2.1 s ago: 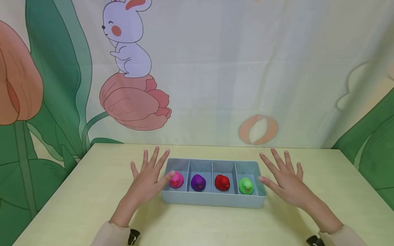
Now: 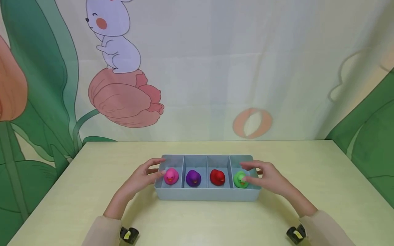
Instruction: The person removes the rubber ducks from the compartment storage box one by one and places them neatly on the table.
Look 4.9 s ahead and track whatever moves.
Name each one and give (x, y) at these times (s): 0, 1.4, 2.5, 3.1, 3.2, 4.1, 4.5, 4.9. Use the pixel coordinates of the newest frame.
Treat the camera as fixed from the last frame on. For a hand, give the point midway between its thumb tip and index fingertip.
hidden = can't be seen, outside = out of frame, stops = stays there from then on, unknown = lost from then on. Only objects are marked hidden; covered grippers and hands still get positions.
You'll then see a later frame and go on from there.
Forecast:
green rubber duck: (241, 180) (240, 180) (245, 163) (254, 148) (256, 148) (256, 152) stops
right hand: (238, 168) (237, 175) (242, 160) (252, 145) (253, 144) (253, 147) (252, 147) (251, 149)

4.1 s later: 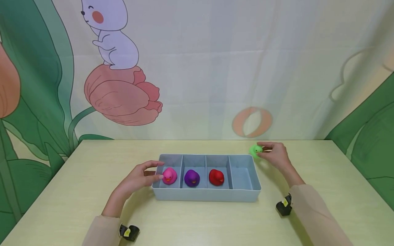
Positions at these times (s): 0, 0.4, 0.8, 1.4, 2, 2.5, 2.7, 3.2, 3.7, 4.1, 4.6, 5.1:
right hand: (253, 146) (252, 147) (251, 149) (252, 147) (251, 148) (244, 154) (239, 157) (228, 162) (220, 166) (216, 170) stops

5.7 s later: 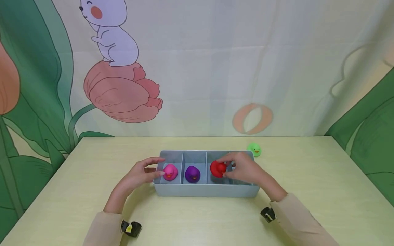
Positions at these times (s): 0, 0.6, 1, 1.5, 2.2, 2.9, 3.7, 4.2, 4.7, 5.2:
red rubber duck: (218, 169) (226, 158) (236, 150) (250, 143) (265, 141) (269, 145) (269, 150) stops
right hand: (218, 166) (226, 156) (236, 147) (250, 141) (263, 139) (267, 142) (266, 146) (265, 146) (264, 144) (258, 144)

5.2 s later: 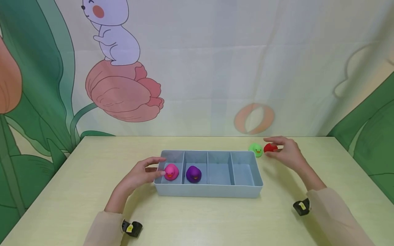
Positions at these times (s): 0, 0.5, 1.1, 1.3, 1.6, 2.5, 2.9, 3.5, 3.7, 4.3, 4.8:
purple rubber duck: (193, 174) (193, 174) (193, 174) (193, 174) (193, 174) (193, 174) (193, 174) (195, 173) (195, 171) (205, 164) (222, 158)
right hand: (260, 145) (245, 149) (220, 156) (212, 159) (203, 162) (192, 169) (193, 170) (195, 169) (196, 167) (206, 160) (221, 156)

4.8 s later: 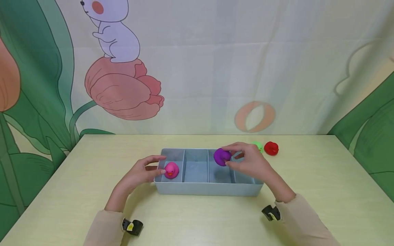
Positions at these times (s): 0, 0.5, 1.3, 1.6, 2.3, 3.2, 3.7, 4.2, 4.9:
purple rubber duck: (222, 156) (241, 152) (263, 146) (269, 145) (284, 144) (286, 149) stops
right hand: (221, 154) (240, 149) (261, 144) (267, 143) (279, 141) (281, 145) (281, 146) (281, 143) (260, 146)

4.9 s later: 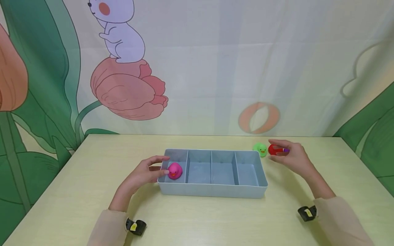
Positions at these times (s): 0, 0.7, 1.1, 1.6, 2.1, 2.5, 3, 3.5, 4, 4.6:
right hand: (264, 147) (245, 151) (224, 151) (198, 155) (183, 158) (176, 161) (173, 165) (172, 167) (173, 168) (175, 164)

